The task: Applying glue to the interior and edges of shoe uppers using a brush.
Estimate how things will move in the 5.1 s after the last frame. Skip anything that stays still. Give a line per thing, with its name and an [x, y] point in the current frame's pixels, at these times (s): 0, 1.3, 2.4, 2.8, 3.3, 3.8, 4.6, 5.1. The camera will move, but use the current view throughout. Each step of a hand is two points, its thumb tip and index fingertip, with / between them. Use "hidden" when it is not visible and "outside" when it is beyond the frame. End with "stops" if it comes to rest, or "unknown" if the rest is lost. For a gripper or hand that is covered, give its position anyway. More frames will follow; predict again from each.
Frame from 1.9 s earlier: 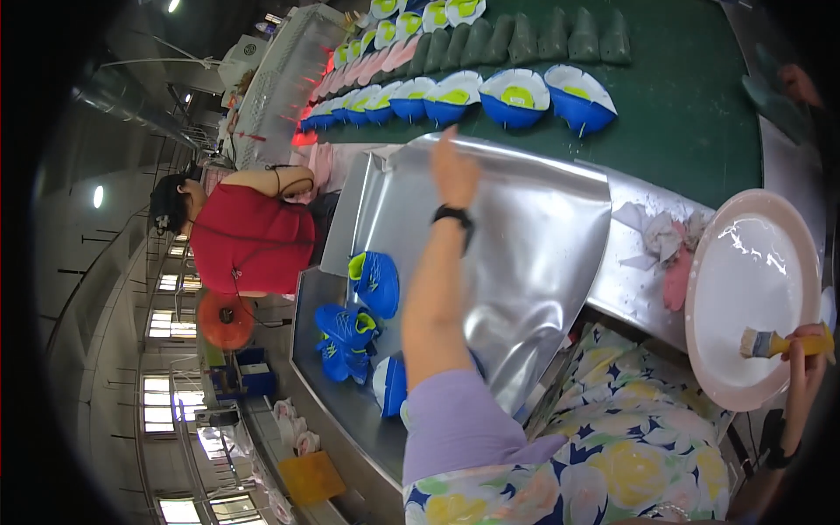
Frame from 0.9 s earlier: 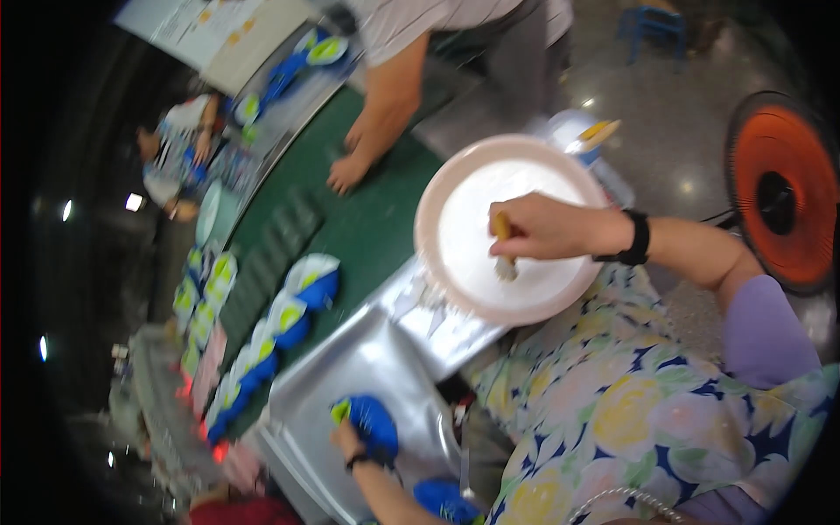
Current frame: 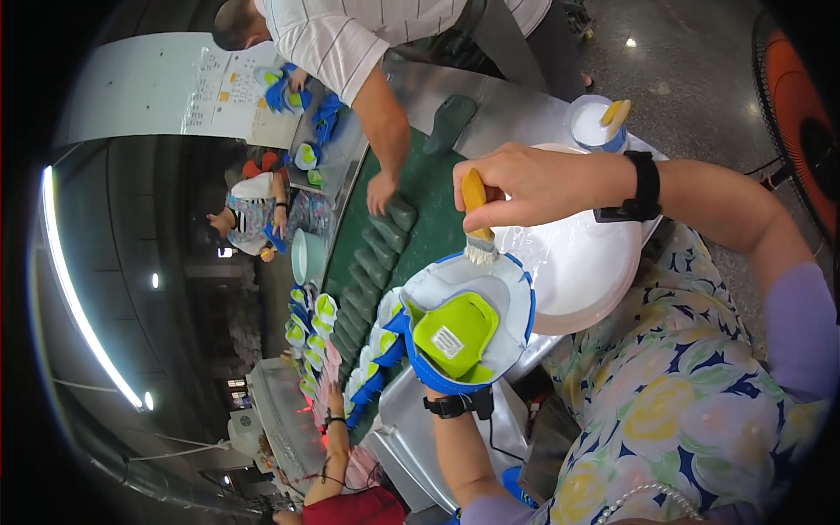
yellow-handled glue brush: [476, 217] [533, 259] [527, 246] [538, 274] [530, 234] [593, 225] [585, 259] [573, 255]
blue shoe upper with green tongue: [465, 322] [500, 339] [488, 340] [476, 337] [412, 316] [400, 310] [396, 317] [396, 317]
blue shoe upper with green tongue: [451, 511] [451, 511] [451, 511] [451, 511] [451, 511] [451, 511] [451, 511] [455, 483]
left hand: [406, 347]/[412, 320] [470, 322]/[462, 297] [461, 308]/[478, 280] [447, 310]/[465, 288] [414, 320]/[419, 303] [421, 318]/[406, 314] [492, 506]/[507, 506] [532, 481]/[514, 470]
right hand: [475, 222]/[482, 206] [525, 306]/[498, 311] [517, 253]/[524, 238] [545, 290]/[534, 273] [528, 238]/[537, 223] [592, 211]/[590, 204] [579, 240]/[576, 230] [572, 253]/[578, 245]

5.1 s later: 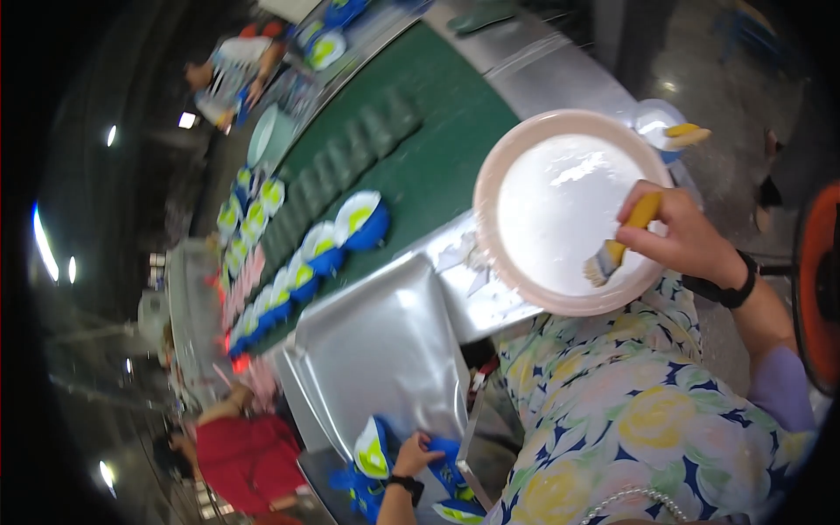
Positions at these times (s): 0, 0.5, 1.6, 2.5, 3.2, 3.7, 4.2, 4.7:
yellow-handled glue brush: [623, 239] [614, 241] [601, 187] [575, 188] [569, 229] [537, 214] [550, 189] [550, 207]
blue shoe upper with green tongue: [377, 449] hidden [393, 308] [524, 211] [579, 294] [580, 273] [493, 300] [511, 301]
left hand: [442, 454]/[423, 437] [426, 446]/[423, 433] [396, 316]/[394, 290] [458, 264]/[468, 242] [472, 269]/[502, 254] [464, 247]/[510, 240] [540, 178]/[555, 161] [463, 217]/[488, 198]
right hand: [625, 237]/[631, 231] [604, 243]/[611, 234] [595, 204]/[597, 190] [566, 187]/[574, 186] [575, 264]/[577, 234] [539, 233]/[542, 213] [548, 218]/[550, 197] [561, 234]/[561, 203]

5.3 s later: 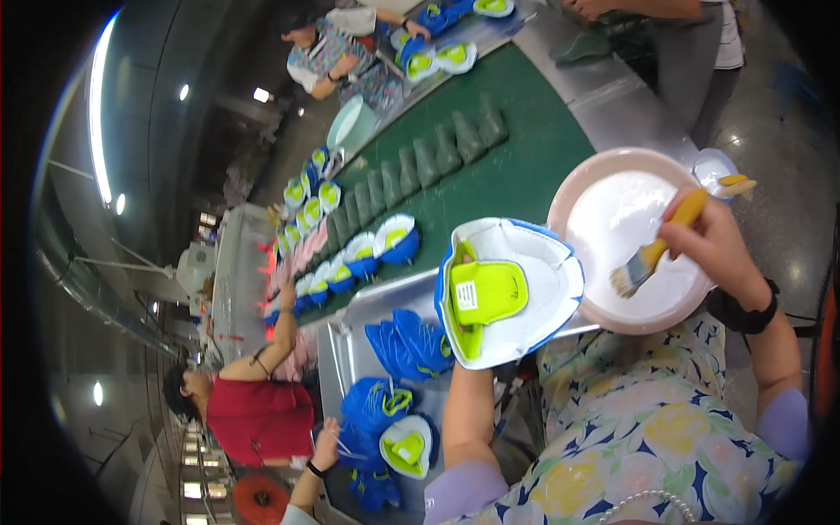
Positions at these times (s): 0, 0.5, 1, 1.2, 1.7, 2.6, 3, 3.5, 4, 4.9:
yellow-handled glue brush: [659, 244] [679, 249] [688, 251] [686, 254] [683, 256] [680, 245] [672, 241] [687, 241] [688, 267] [605, 286]
blue shoe upper with green tongue: [508, 291] [521, 302] [494, 256] [484, 251] [471, 244] [421, 231] [414, 245] [398, 242] stops
blue shoe upper with green tongue: hidden hidden hidden hidden hidden [466, 335] [466, 335] [466, 335] [459, 337] [478, 322]
left hand: [465, 260]/[494, 247] [457, 278]/[472, 255] [489, 271]/[486, 252] [470, 275]/[475, 266] [459, 268]/[458, 258] [415, 249]/[407, 234] [393, 265]/[391, 258] [363, 264]/[363, 260] [459, 349]/[456, 333] [463, 317]/[470, 295]
right hand: [663, 231]/[668, 225] [690, 233]/[690, 224] [696, 235]/[697, 228] [693, 237]/[695, 230] [690, 242]/[693, 236] [686, 234]/[691, 223] [677, 230]/[683, 222] [696, 222]/[696, 215] [696, 247]/[697, 240] [609, 295]/[614, 281]

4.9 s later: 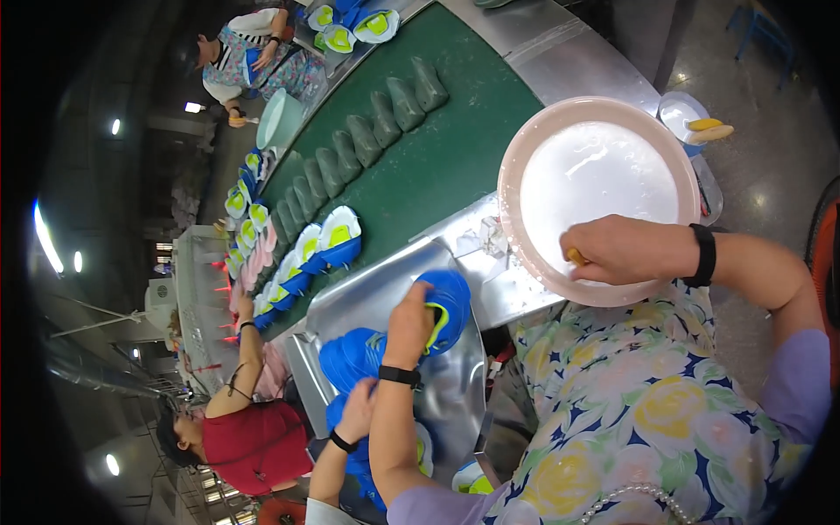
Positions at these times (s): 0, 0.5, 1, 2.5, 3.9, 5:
yellow-handled glue brush: [575, 256] [589, 142] [604, 161] [566, 173] [568, 240] [583, 227]
blue shoe upper with green tongue: [440, 311] hidden hidden [540, 272] [339, 235] [339, 235]
right hand: [581, 266]/[584, 249] [596, 158]/[596, 137] [598, 153]/[608, 154] [580, 190]/[582, 173] [567, 245]/[573, 226] [583, 242]/[584, 223]

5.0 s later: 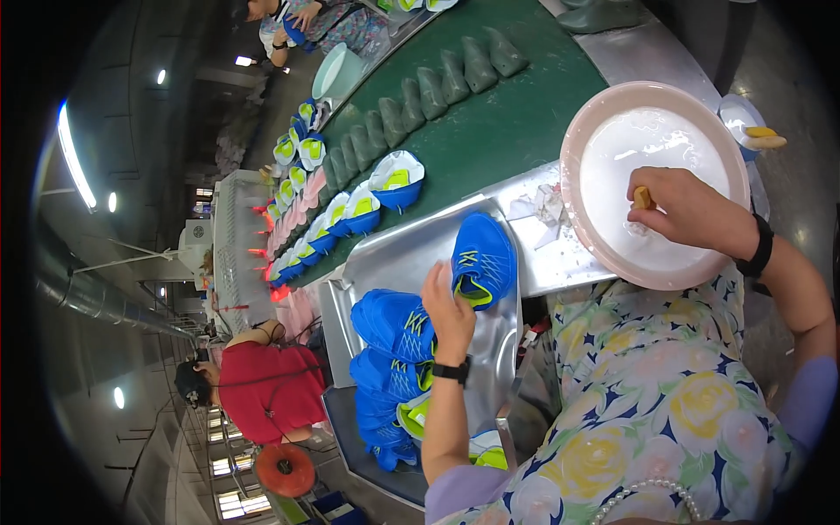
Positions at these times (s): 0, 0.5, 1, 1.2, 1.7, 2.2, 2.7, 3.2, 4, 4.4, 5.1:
yellow-handled glue brush: [640, 207] [674, 121] [684, 100] [672, 122] [665, 148] [623, 152] [644, 143] [694, 158] [677, 177] [645, 223] [646, 107]
blue shoe upper with green tongue: [483, 260] [488, 228] [509, 167] [517, 156] [511, 174] [556, 237] [542, 236] [449, 176] [398, 183] stops
blue shoe upper with green tongue: [404, 328] [404, 328] [404, 328] [404, 328] [404, 328] [404, 328] [404, 328] [407, 327] [412, 324] [410, 318] [561, 193]
left hand: [458, 297]/[458, 270] [440, 202]/[439, 173] [454, 180]/[463, 147] [467, 185]/[458, 146] [466, 169]/[472, 154] [507, 203]/[541, 194] [477, 227]/[499, 211] [433, 184]/[434, 175] [430, 334]/[422, 306] [420, 298]/[412, 285] [471, 171]/[498, 149]
right hand: [639, 221]/[643, 204] [672, 137]/[674, 118] [679, 99]/[690, 99] [666, 110]/[671, 112] [665, 151]/[663, 139] [619, 177]/[627, 151] [652, 165]/[662, 143] [704, 152]/[707, 141] [680, 162]/[681, 153] [649, 226]/[650, 213] [642, 116]/[655, 108]

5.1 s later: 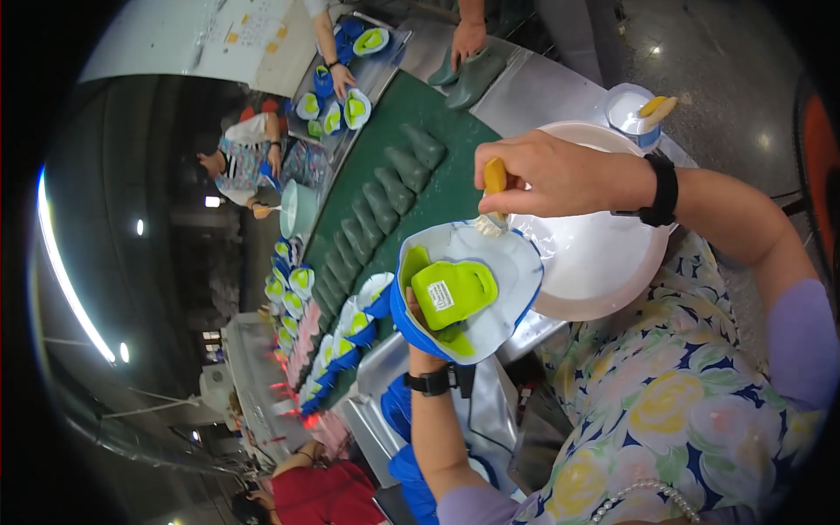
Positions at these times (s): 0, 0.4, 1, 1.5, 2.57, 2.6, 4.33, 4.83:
yellow-handled glue brush: [493, 196] [523, 208] [534, 213] [500, 241] [592, 205] [594, 205] [547, 268] [529, 190]
blue shoe upper with green tongue: [466, 291] [454, 265] [501, 298] hidden [377, 290] stops
blue shoe upper with green tongue: hidden hidden hidden hidden hidden hidden [359, 402] [481, 323]
left hand: [406, 293]/[423, 264] [409, 292]/[401, 263] [430, 294]/[446, 263] unknown
right hand: [490, 208]/[504, 189] [510, 205]/[530, 195] [527, 231]/[534, 206] [502, 263]/[503, 239] [602, 203]/[599, 189] [606, 200]/[603, 186] [548, 285]/[552, 269] [531, 204]/[528, 188]

